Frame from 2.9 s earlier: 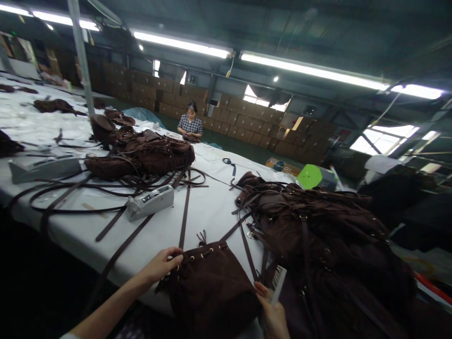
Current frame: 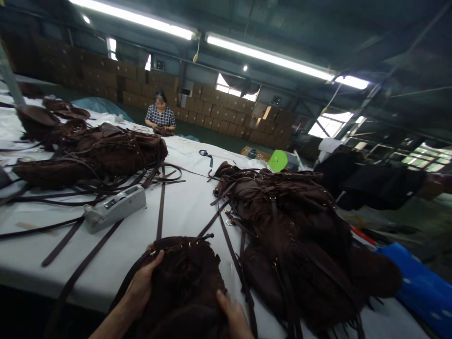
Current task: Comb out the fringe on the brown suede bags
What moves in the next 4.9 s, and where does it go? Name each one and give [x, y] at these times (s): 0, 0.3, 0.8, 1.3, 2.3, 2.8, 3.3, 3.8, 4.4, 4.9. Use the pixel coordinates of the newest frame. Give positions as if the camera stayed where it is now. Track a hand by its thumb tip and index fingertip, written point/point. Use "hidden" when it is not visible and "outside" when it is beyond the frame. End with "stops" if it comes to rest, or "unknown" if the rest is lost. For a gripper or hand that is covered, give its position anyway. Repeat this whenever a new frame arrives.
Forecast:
brown suede fringed bag: [184, 287] [187, 254] [189, 276] [187, 283] [164, 277] [173, 273] [168, 266] [162, 278] [171, 272] hidden
pale wide-tooth comb: hidden [234, 240] [238, 260] [241, 251] [217, 233] [224, 224] [161, 318] [180, 239] [176, 235] [177, 252]
left hand: [163, 252]/[162, 242] [140, 251]/[144, 237] unknown
right hand: [220, 296]/[217, 292] [224, 264]/[225, 245] [228, 262]/[223, 252] [226, 260]/[226, 250] [187, 246]/[190, 254] [202, 230]/[202, 234] [177, 299]/[174, 282] [184, 247]/[181, 244] [180, 240]/[175, 240] [179, 250]/[175, 251]

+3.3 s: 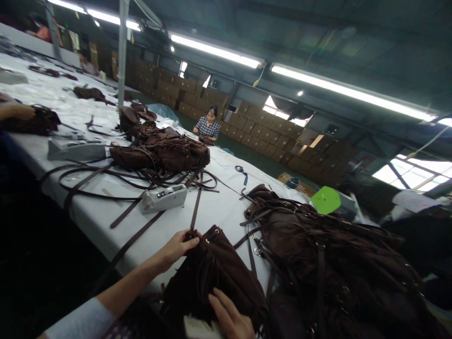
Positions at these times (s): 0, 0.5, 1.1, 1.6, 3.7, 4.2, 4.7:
brown suede fringed bag: [212, 278] [202, 286] [205, 283] hidden [203, 268] [209, 262] [223, 246]
pale wide-tooth comb: [201, 329] [227, 255] [214, 247] [210, 264] [199, 253] [172, 282] [248, 284]
left hand: [201, 238]/[202, 239] [199, 229]/[197, 236] [190, 251]/[189, 253] unknown
right hand: [219, 318]/[214, 297] [232, 266]/[226, 261] [218, 254]/[213, 252] [213, 263]/[208, 263] [208, 253]/[200, 254] [181, 287]/[180, 282] [247, 288]/[241, 280]

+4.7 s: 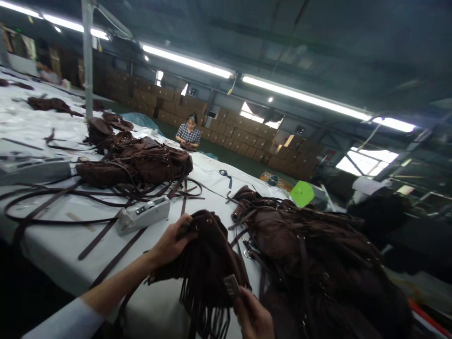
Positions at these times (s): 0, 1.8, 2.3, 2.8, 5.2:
brown suede fringed bag: [206, 259] hidden [183, 275] [182, 278] [202, 288]
pale wide-tooth comb: [235, 294] [196, 315] [207, 274] [203, 302] [233, 314]
right hand: [234, 299]/[229, 291] [217, 312]/[210, 304] [220, 283]/[207, 270] [203, 304]/[197, 304] [254, 319]/[240, 299]

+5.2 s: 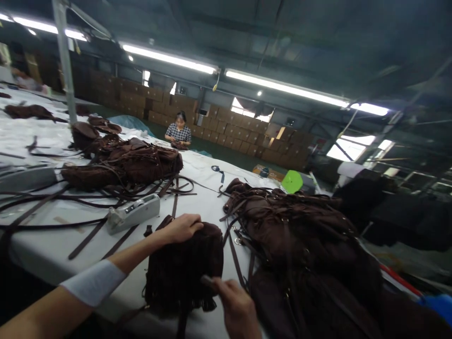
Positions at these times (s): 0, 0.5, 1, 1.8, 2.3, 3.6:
brown suede fringed bag: [184, 266] [178, 267] [181, 270] [180, 266] [189, 234] [183, 262]
pale wide-tooth comb: [210, 283] [195, 302] [229, 305] [192, 329] [237, 286] [193, 245]
left hand: [201, 224]/[198, 228] [202, 230]/[200, 233] [199, 224]/[199, 226] [213, 221]/[210, 224] [223, 202]/[217, 201] [220, 203]/[209, 208]
right hand: [229, 285]/[218, 271] [213, 295]/[202, 288] [250, 311]/[237, 291] [207, 326]/[194, 316] [250, 292]/[242, 283] [188, 257]/[181, 251]

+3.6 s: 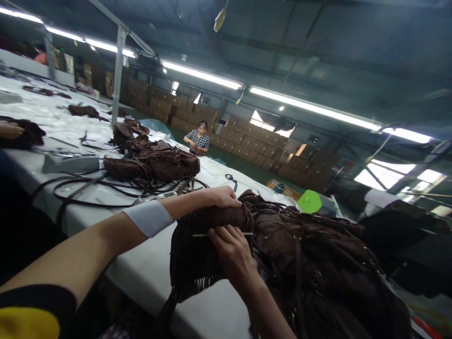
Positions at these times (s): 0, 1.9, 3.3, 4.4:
brown suede fringed bag: [203, 249] hidden [194, 279] [193, 272]
pale wide-tooth comb: [215, 234] [227, 280] [234, 256] hidden
right hand: [211, 243]/[205, 237] [232, 282]/[224, 280] [235, 254]/[235, 244] [250, 284]/[247, 271]

